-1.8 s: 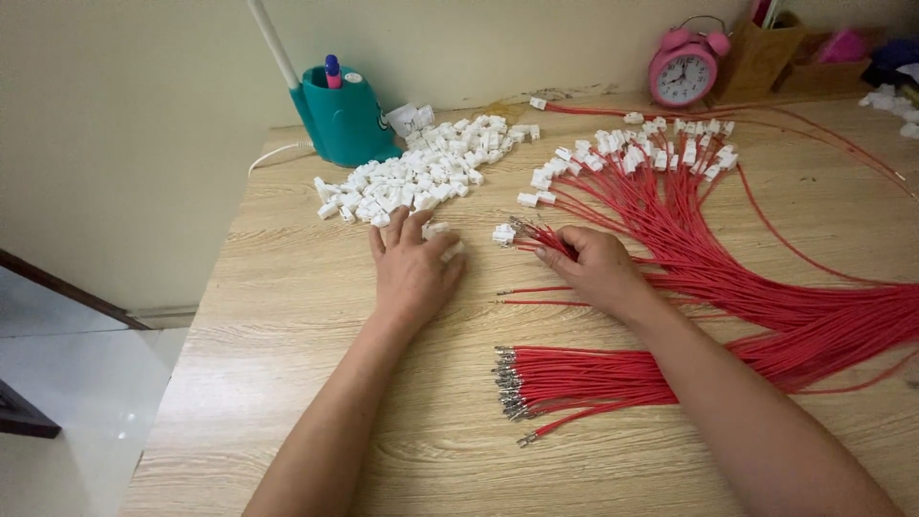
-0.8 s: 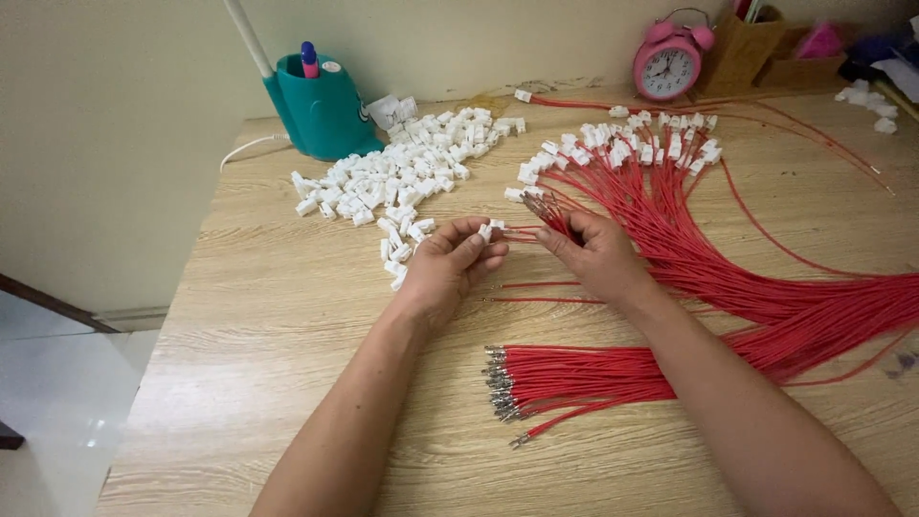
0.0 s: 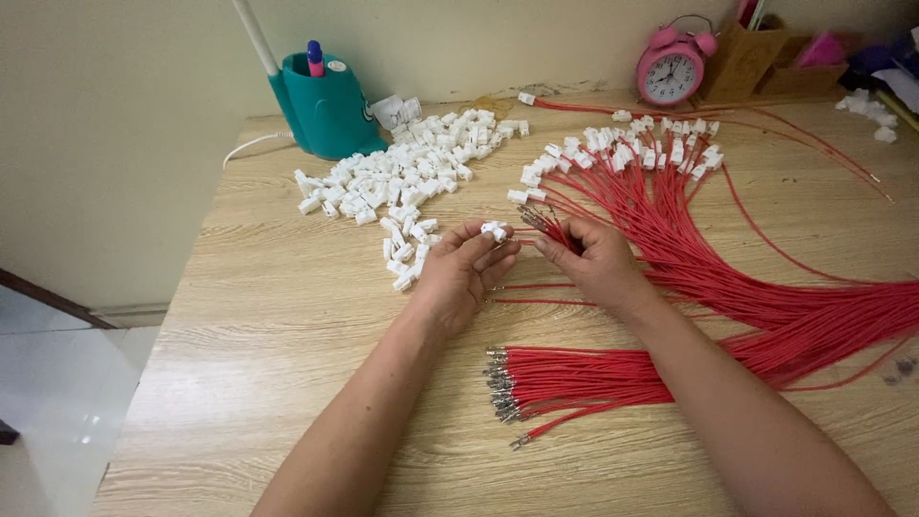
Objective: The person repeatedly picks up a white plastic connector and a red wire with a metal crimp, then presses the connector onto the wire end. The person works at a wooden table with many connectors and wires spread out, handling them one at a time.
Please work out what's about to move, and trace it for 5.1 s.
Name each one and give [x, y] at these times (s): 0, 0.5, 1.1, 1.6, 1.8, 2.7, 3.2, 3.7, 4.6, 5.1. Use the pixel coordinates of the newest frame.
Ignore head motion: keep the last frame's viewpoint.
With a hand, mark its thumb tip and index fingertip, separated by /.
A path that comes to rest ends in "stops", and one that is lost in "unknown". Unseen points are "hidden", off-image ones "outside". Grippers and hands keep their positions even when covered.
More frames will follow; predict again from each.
small bunch of red crimped wires: [551, 228] [552, 231] [552, 230] [551, 231] [552, 233] [551, 226] [539, 239] [536, 236] [543, 231] [573, 207]
white plastic connector: [492, 231] [492, 230] [499, 233] [505, 236] [506, 236] [504, 234] [514, 249] hidden hidden hidden
left hand: [491, 236]/[484, 226] [496, 241]/[490, 220] [497, 244]/[495, 222] [502, 243]/[502, 222] [501, 243]/[500, 222] [501, 241]/[499, 222] [514, 237]/[508, 227] [508, 239]/[510, 233] [511, 241]/[513, 234] [513, 247]/[512, 230]
right hand: [543, 242]/[546, 247] [542, 243]/[549, 248] [540, 242]/[547, 249] [538, 244]/[545, 249] [536, 245]/[544, 252] [531, 237]/[558, 252] [525, 250]/[528, 247] [529, 247]/[530, 254] [536, 243]/[542, 247] [560, 213]/[555, 225]

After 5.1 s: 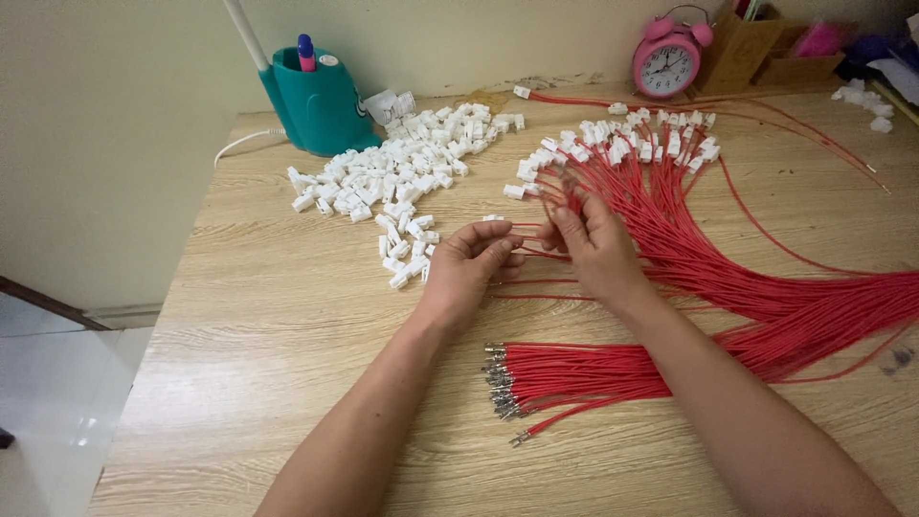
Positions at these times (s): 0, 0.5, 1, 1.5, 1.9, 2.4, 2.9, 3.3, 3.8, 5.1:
small bunch of red crimped wires: [569, 201] [545, 240] [541, 226] [547, 222] [556, 213] [551, 221] [550, 227] [544, 231] stops
left hand: [509, 243]/[508, 225] [510, 244]/[509, 226] [416, 225]/[418, 206] [443, 261]/[439, 248] [489, 238]/[488, 223] [483, 236]/[492, 224] [481, 230]/[497, 230] [487, 230]/[503, 231] [489, 237]/[498, 231] [492, 240]/[497, 227]
right hand: [556, 207]/[551, 219] [525, 253]/[535, 257] [534, 240]/[547, 245] [537, 233]/[549, 246] [544, 222]/[550, 238] [541, 233]/[552, 242] [535, 237]/[552, 248] [529, 245]/[558, 258] [534, 243]/[552, 256] [534, 250]/[546, 256]

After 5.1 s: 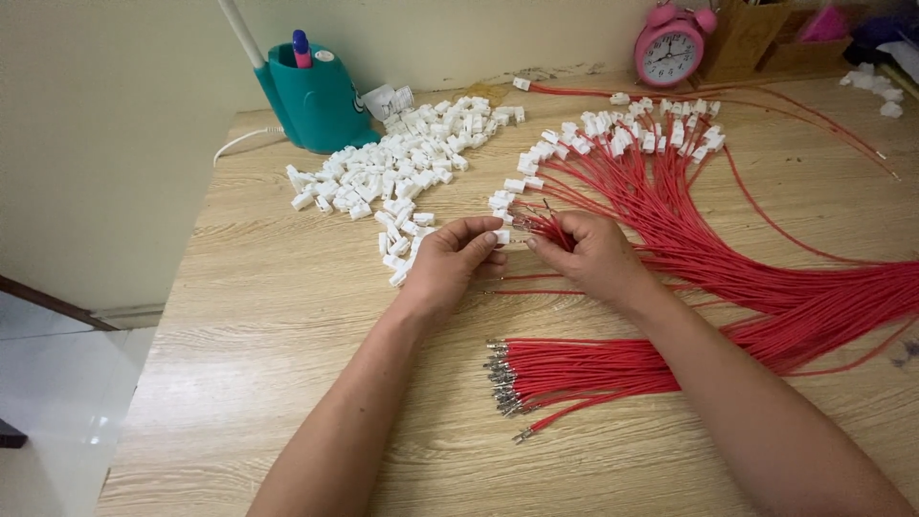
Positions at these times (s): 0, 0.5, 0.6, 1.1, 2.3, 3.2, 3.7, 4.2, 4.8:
small bunch of red crimped wires: [550, 230] [549, 230] [548, 230] [551, 228] [551, 226] [546, 229] [540, 233] [538, 234] [529, 241]
left hand: [493, 235]/[498, 222] [502, 241]/[507, 229] [504, 241]/[508, 229] [504, 239]/[508, 228] [505, 239]/[506, 224] [511, 246]/[511, 229] [505, 249]/[505, 232] [504, 238]/[500, 221] [495, 248]/[496, 243]
right hand: [536, 245]/[548, 251] [531, 245]/[546, 251] [533, 245]/[545, 251] [534, 243]/[543, 251] [534, 243]/[548, 251] [524, 245]/[549, 259] [526, 256]/[559, 267] [517, 250]/[522, 238] [527, 245]/[527, 248]

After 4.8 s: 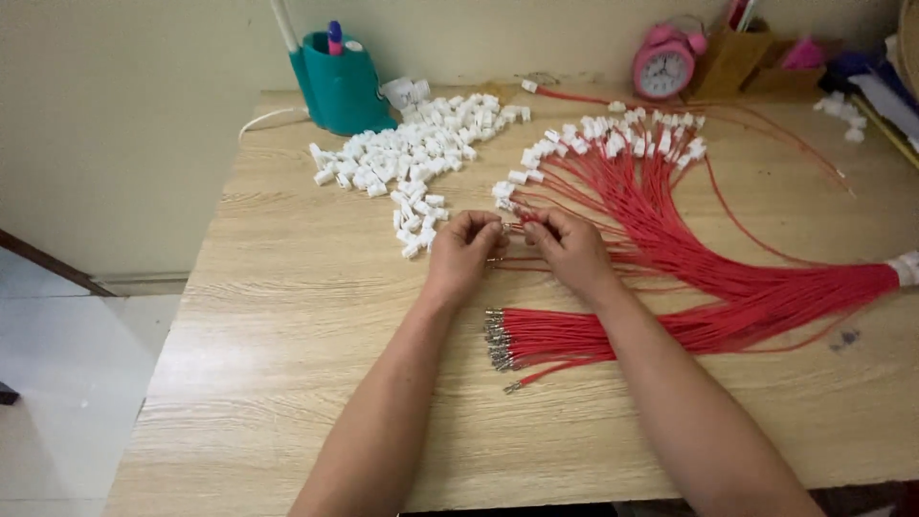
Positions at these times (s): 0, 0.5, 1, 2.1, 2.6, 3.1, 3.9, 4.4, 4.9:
small bunch of red crimped wires: [528, 221] [541, 225] [543, 220] [535, 226] [539, 228] [547, 212] stops
white plastic connector: [505, 228] [505, 227] [509, 227] hidden hidden [502, 252] [505, 215] stops
left hand: [498, 227]/[499, 223] [498, 225]/[501, 219] [502, 228]/[499, 213] [505, 234]/[500, 212] [506, 234]/[507, 222] [473, 232]/[473, 211] [502, 222]/[500, 212] [425, 191]/[427, 183] [444, 214]/[443, 210]

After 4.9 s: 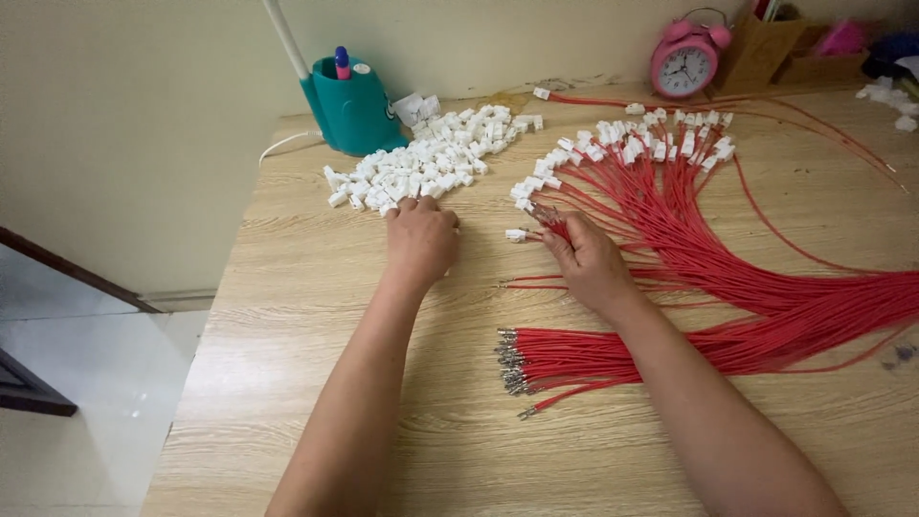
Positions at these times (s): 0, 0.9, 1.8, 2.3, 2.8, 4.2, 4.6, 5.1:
small bunch of red crimped wires: [554, 225] [546, 236] [551, 246] stops
white plastic connector: hidden [496, 226] [509, 235] [512, 237] [519, 233] [525, 236] stops
left hand: [453, 231]/[453, 227] [494, 226]/[497, 215] [508, 231]/[505, 225] [513, 236]/[509, 229] [512, 232]/[512, 224] stops
right hand: [544, 234]/[547, 230] [536, 242]/[546, 243] [541, 252]/[547, 246] [543, 255]/[546, 248] [544, 250]/[544, 245] [544, 256]/[549, 252] stops

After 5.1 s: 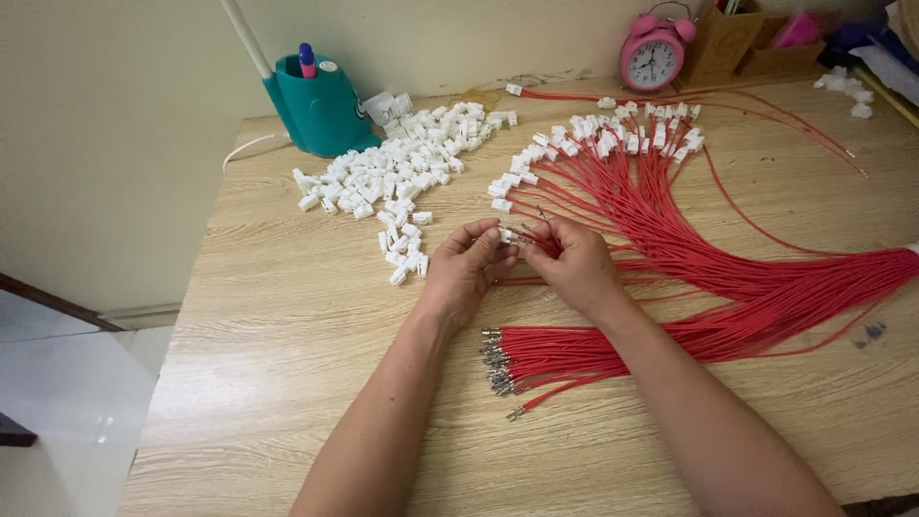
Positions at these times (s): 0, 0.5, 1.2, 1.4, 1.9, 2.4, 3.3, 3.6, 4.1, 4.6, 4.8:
small bunch of red crimped wires: [538, 241] [540, 241] [540, 247] [540, 247] [543, 246] [543, 237] [514, 273] [524, 263] [534, 250] [530, 245] [530, 238]
left hand: [496, 231]/[498, 223] [500, 233]/[498, 223] [502, 235]/[501, 221] [501, 235]/[501, 223] [507, 233]/[505, 221] [503, 234]/[500, 219] [477, 241]/[482, 228] [470, 250]/[478, 232] [497, 285]/[494, 276] [496, 250]/[493, 239] [451, 221]/[456, 213]
right hand: [527, 250]/[532, 249] [525, 250]/[533, 250] [526, 252]/[530, 247] [526, 254]/[529, 247] [522, 248]/[524, 241] [526, 239]/[535, 246] [521, 291]/[530, 278] [525, 281]/[531, 271] [521, 267]/[532, 259] [527, 262]/[531, 256] [528, 254]/[531, 253]

